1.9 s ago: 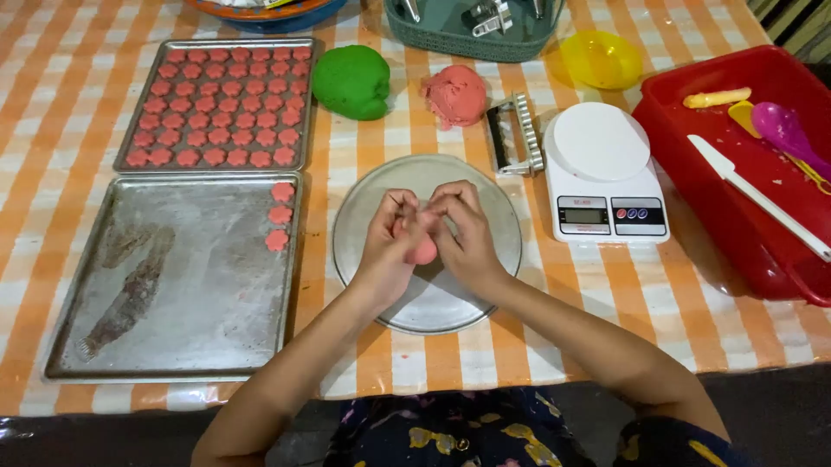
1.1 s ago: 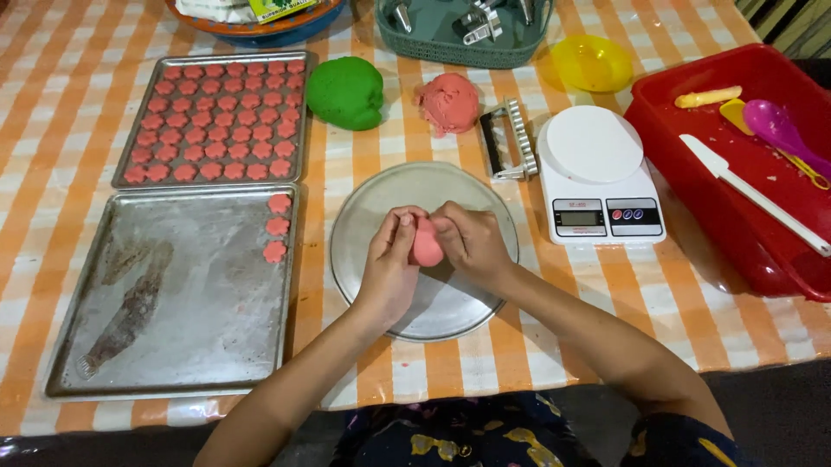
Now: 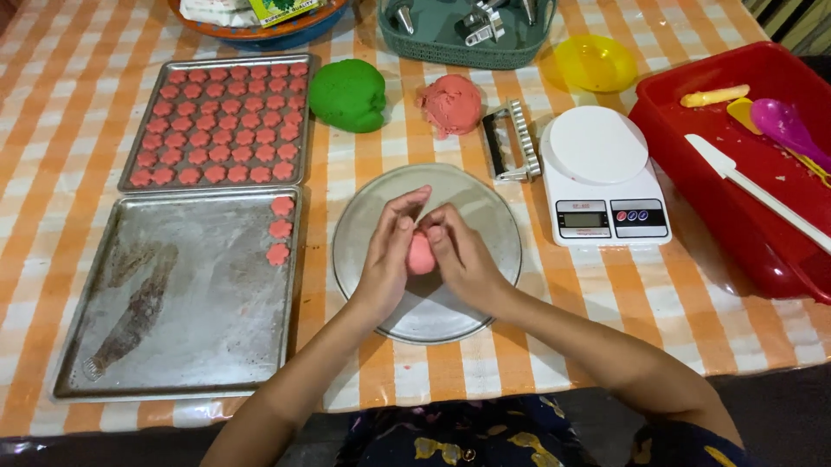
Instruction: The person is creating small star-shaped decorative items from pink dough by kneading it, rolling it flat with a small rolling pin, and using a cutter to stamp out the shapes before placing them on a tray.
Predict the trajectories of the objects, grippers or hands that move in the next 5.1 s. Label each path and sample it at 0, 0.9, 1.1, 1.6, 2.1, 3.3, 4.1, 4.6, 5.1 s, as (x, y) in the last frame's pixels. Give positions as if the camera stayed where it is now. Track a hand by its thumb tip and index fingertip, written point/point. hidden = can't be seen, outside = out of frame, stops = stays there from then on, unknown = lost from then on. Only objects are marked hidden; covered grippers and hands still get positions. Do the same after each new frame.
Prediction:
small piece of pink dough: (419, 253) (415, 233) (409, 231) (403, 247) (410, 238) hidden hidden (428, 208) (460, 217)
left hand: (409, 217)/(424, 195) (390, 210)/(413, 210) (373, 204)/(409, 207) (434, 218)/(427, 218) (379, 199)/(403, 212) (428, 319)/(386, 255) stops
right hand: (431, 222)/(420, 225) (419, 235)/(422, 185) (405, 254)/(413, 202) (411, 278)/(390, 218) (411, 256)/(408, 217) (357, 265)/(356, 206) (373, 300)/(364, 235) (350, 194)/(361, 169) (454, 191)/(439, 172)

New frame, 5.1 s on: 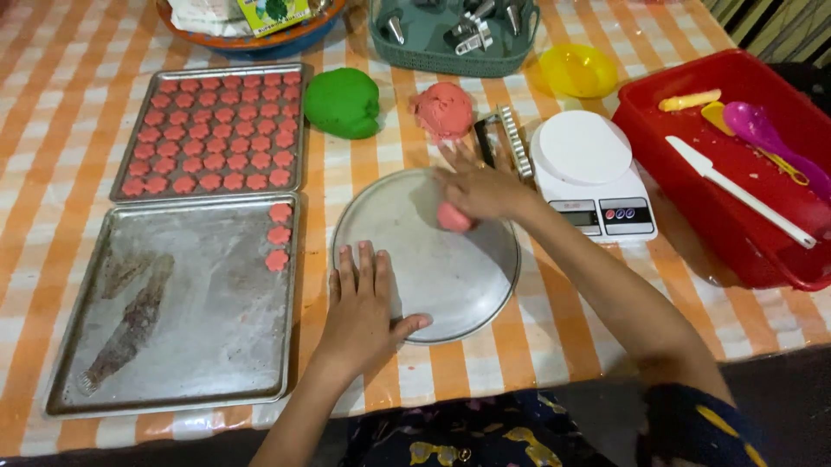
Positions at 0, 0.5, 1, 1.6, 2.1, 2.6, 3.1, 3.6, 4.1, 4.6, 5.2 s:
small piece of pink dough: (454, 215) (442, 211) (428, 206) (434, 227) (426, 234) (429, 229) (429, 229) (429, 228) (437, 228) (435, 238) (431, 227)
steel rolling pin: hidden hidden hidden hidden hidden hidden (687, 154) (778, 120) (487, 197) (496, 193) (493, 193)
white spatula: (734, 189) (734, 189) (734, 189) (734, 189) (734, 189) (734, 189) (722, 166) (726, 178) stops
left hand: (427, 314)/(382, 257) (428, 315)/(381, 258) (427, 314)/(380, 257) (427, 316)/(380, 257) (428, 314)/(380, 255) (429, 313)/(380, 249) (430, 311)/(381, 248) (419, 241)/(412, 205) (440, 233)/(433, 208) (440, 243)/(432, 228) (421, 211)/(422, 208)
right hand: (448, 189)/(432, 171) (372, 262)/(364, 219) (379, 163)/(378, 136) (390, 205)/(384, 176) (375, 184)/(369, 174) (724, 159)/(733, 134) (723, 210)/(704, 211) (733, 156)/(763, 135) (477, 225)/(474, 227) stops

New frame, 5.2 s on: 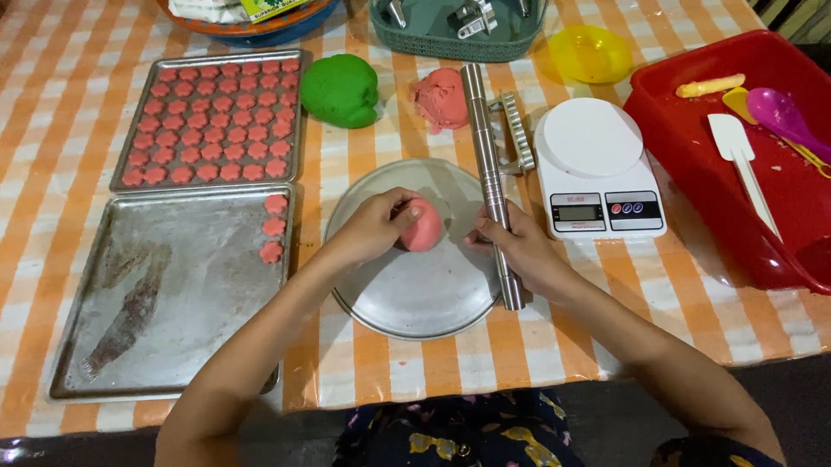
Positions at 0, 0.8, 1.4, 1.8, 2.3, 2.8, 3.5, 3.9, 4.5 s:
small piece of pink dough: (418, 224) (401, 240) stops
steel rolling pin: (491, 187) (484, 180) (424, 208) (425, 233) (426, 238) (416, 198) (425, 239) (430, 269) (426, 253)
left hand: (416, 204)/(418, 201) (398, 185)/(406, 171) (391, 194)/(379, 194) (389, 247)/(374, 205) (408, 250)/(378, 211) (380, 152)/(368, 133) (399, 235)/(377, 201) (410, 324)/(386, 259) (412, 272)/(381, 224)
right hand: (475, 217)/(475, 218) (479, 216)/(478, 213) (451, 224)/(450, 202) (461, 253)/(449, 212) (451, 234)/(452, 195) (433, 151)/(443, 119) (443, 241)/(449, 198) (468, 293)/(459, 246) (445, 241)/(447, 204)

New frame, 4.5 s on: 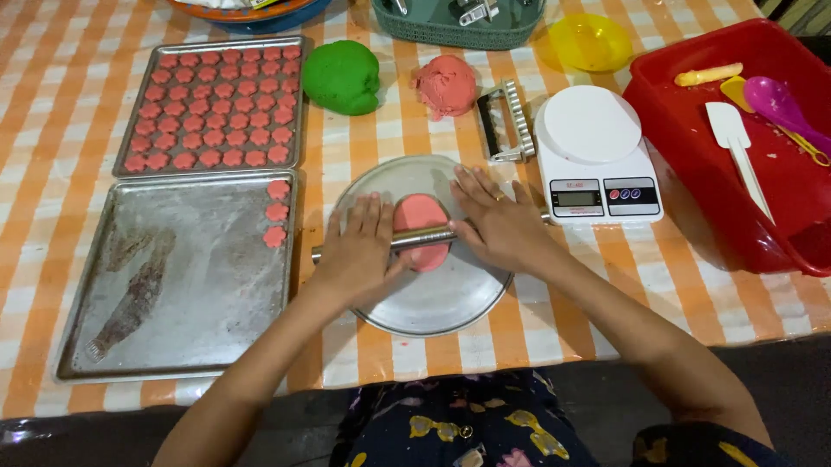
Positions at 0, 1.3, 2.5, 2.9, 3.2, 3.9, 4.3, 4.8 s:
steel rolling pin: (430, 236) (426, 201) (441, 268) (431, 242) (427, 217) (418, 188) (425, 211) (433, 236)
left hand: (417, 254)/(386, 208) (386, 153)/(378, 140) (415, 323)/(396, 265) (412, 263)/(384, 217) (406, 195)/(393, 163) (369, 111)/(363, 106) (380, 171)/(378, 154) (398, 234)/(388, 202)
right hand: (449, 224)/(451, 189) (441, 159)/(443, 131) (477, 317)/(467, 265) (455, 249)/(451, 204) (444, 197)/(445, 158) (439, 137)/(441, 104) (443, 190)/(441, 160) (459, 246)/(455, 202)

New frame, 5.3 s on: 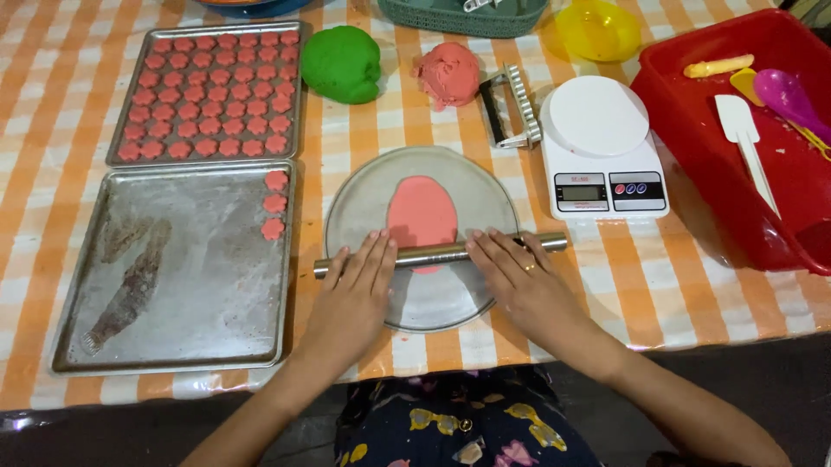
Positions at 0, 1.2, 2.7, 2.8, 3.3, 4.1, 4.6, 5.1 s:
steel rolling pin: (441, 254) (728, 138) (703, 116) stops
metal cutter with black handle: (510, 108) (510, 108) (437, 182) (434, 187) (434, 195) (431, 196) (433, 208) (426, 206)
left hand: (386, 288)/(394, 245) (367, 298)/(373, 282) (417, 294)/(388, 241) (418, 294)/(388, 240) (419, 294)/(389, 240) (478, 202)/(471, 211) (463, 203)/(449, 213) (458, 197)/(445, 211)
right hand: (486, 278)/(467, 245) (766, 178)/(754, 177) (440, 184)/(439, 124) (438, 191)/(435, 133) (430, 202)/(431, 143) (395, 106)/(390, 108) (393, 126)/(396, 139) (376, 130)/(393, 135)

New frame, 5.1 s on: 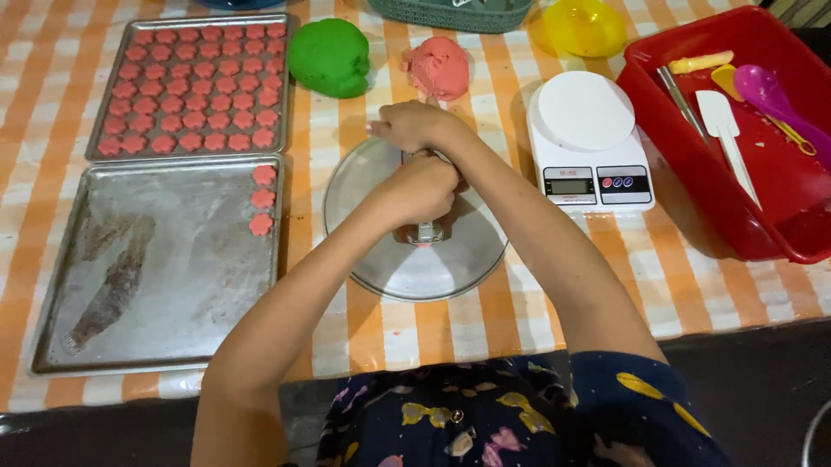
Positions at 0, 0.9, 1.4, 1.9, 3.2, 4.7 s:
left hand: (453, 191)/(440, 205) (448, 188)/(498, 166) (473, 177)/(511, 133) (476, 179)/(512, 141) (480, 176)/(503, 142) (470, 190)/(466, 199)
right hand: (370, 124)/(387, 130) (509, 101)/(521, 94) (445, 239)/(451, 197) (450, 209)/(453, 188) (463, 173)/(460, 148) (430, 152)/(417, 151)

